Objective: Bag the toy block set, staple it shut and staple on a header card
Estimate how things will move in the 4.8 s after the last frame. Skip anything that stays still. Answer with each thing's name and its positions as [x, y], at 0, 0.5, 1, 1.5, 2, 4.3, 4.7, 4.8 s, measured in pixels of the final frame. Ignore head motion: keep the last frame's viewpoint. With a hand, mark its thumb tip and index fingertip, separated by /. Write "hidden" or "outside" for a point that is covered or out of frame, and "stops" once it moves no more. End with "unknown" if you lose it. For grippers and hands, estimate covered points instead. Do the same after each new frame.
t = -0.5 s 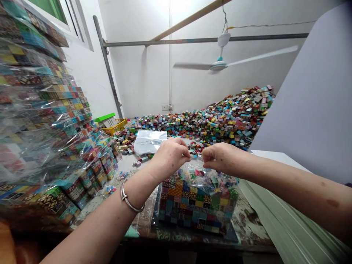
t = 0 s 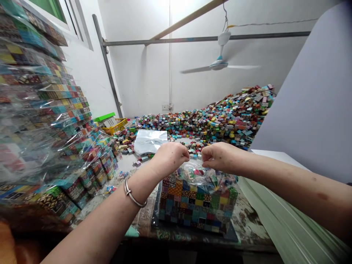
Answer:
left hand: [188, 159]/[189, 160] [186, 157]/[189, 158] [192, 161]/[194, 152] [195, 164]/[194, 166] [196, 168]/[194, 166] [198, 164]/[196, 166] stops
right hand: [206, 164]/[206, 166] [206, 162]/[207, 165] [206, 165]/[202, 165] [207, 166]/[204, 169] [206, 164]/[205, 169] outside [340, 177]/outside [336, 175]/outside

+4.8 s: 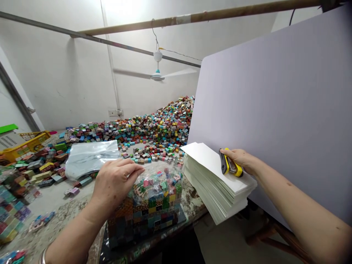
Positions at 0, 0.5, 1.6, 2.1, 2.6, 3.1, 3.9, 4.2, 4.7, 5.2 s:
clear plastic bag of colorful toy blocks: [146, 204] [146, 203] [145, 208] [146, 212] [146, 211] [145, 211] [145, 210] [145, 209] [143, 206] [144, 210]
yellow and black stapler: [231, 164] [225, 159] [115, 165] [119, 171] [142, 178] [132, 181] [125, 177] [138, 171] [172, 159] [129, 171]
left hand: [142, 169]/[141, 172] [141, 169]/[142, 172] [143, 171]/[141, 176] [141, 172]/[139, 178] [138, 173]/[138, 178] [138, 173]/[138, 180] [140, 175]/[139, 179] [139, 175]/[139, 180] [139, 174]/[138, 180] [139, 173]/[140, 177]
right hand: [220, 151]/[226, 159] [219, 145]/[223, 146] [139, 136]/[146, 128] [138, 143]/[148, 136] [157, 166]/[168, 142] [154, 170]/[163, 143] [144, 165]/[152, 144] [155, 153]/[161, 142] [185, 140]/[187, 137] [150, 151]/[158, 138]

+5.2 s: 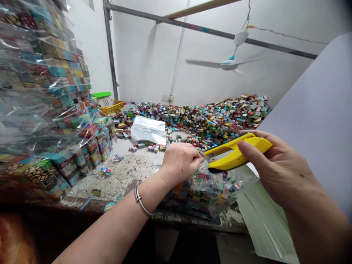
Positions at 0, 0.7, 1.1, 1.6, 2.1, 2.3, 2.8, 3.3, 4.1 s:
clear plastic bag of colorful toy blocks: [199, 191] [201, 193] [201, 193] [201, 189] [203, 188] [202, 190] [205, 191] [204, 192] [205, 194]
yellow and black stapler: [237, 153] [233, 156] [227, 157] [243, 154] [278, 156] [261, 152] [240, 151] [227, 152] [232, 159]
right hand: [241, 142]/[244, 132] [230, 152]/[238, 135] [222, 152]/[229, 136] [246, 140]/[245, 137] [290, 141]/[288, 138] [278, 136]/[273, 135] [240, 139]/[243, 131] [226, 140]/[229, 133] [234, 149]/[235, 139]

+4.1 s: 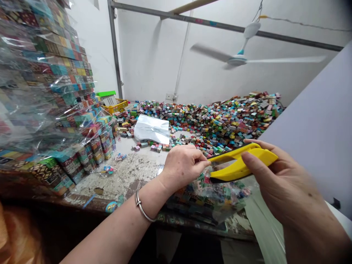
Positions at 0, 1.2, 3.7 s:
clear plastic bag of colorful toy blocks: [210, 199] [212, 200] [218, 198]
left hand: [210, 162]/[206, 165] [209, 159]/[204, 166] [213, 168]/[209, 170]
right hand: [244, 152]/[245, 140] [244, 156]/[246, 151] unknown

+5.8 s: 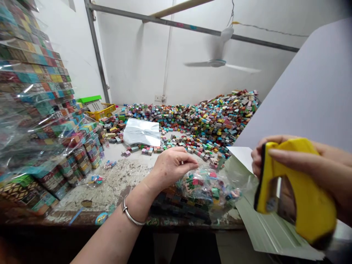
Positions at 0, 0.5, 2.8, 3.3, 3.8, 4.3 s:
yellow and black stapler: [296, 191] [222, 144] [240, 179] [244, 173] [241, 173] [229, 167]
left hand: [198, 165]/[198, 166] [198, 165]/[199, 166] [196, 169]/[195, 175] stops
right hand: [261, 150]/[249, 151] [214, 119]/[214, 126] [235, 177]/[239, 159] [242, 168]/[246, 153] [236, 167]/[244, 152] [223, 159]/[232, 145]

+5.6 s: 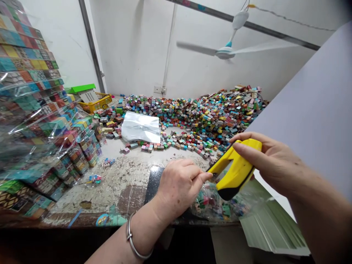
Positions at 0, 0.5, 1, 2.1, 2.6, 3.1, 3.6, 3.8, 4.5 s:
yellow and black stapler: [235, 169] [229, 171] [234, 170] [251, 189] [240, 174] [228, 167] [237, 176] [242, 179] hidden
left hand: [209, 174]/[202, 182] [209, 172]/[200, 182] [211, 184]/[210, 184] [211, 181]/[209, 184] [210, 178]/[207, 181] [207, 177]/[205, 180] [209, 180]/[207, 184] [208, 180]/[208, 184] [209, 179]/[206, 181]
right hand: [232, 143]/[231, 142] [221, 155]/[222, 147] [234, 145]/[231, 145] [246, 186]/[243, 168] [230, 162]/[226, 151] [221, 165]/[227, 140] [228, 182]/[237, 168] [231, 189]/[251, 163] unknown

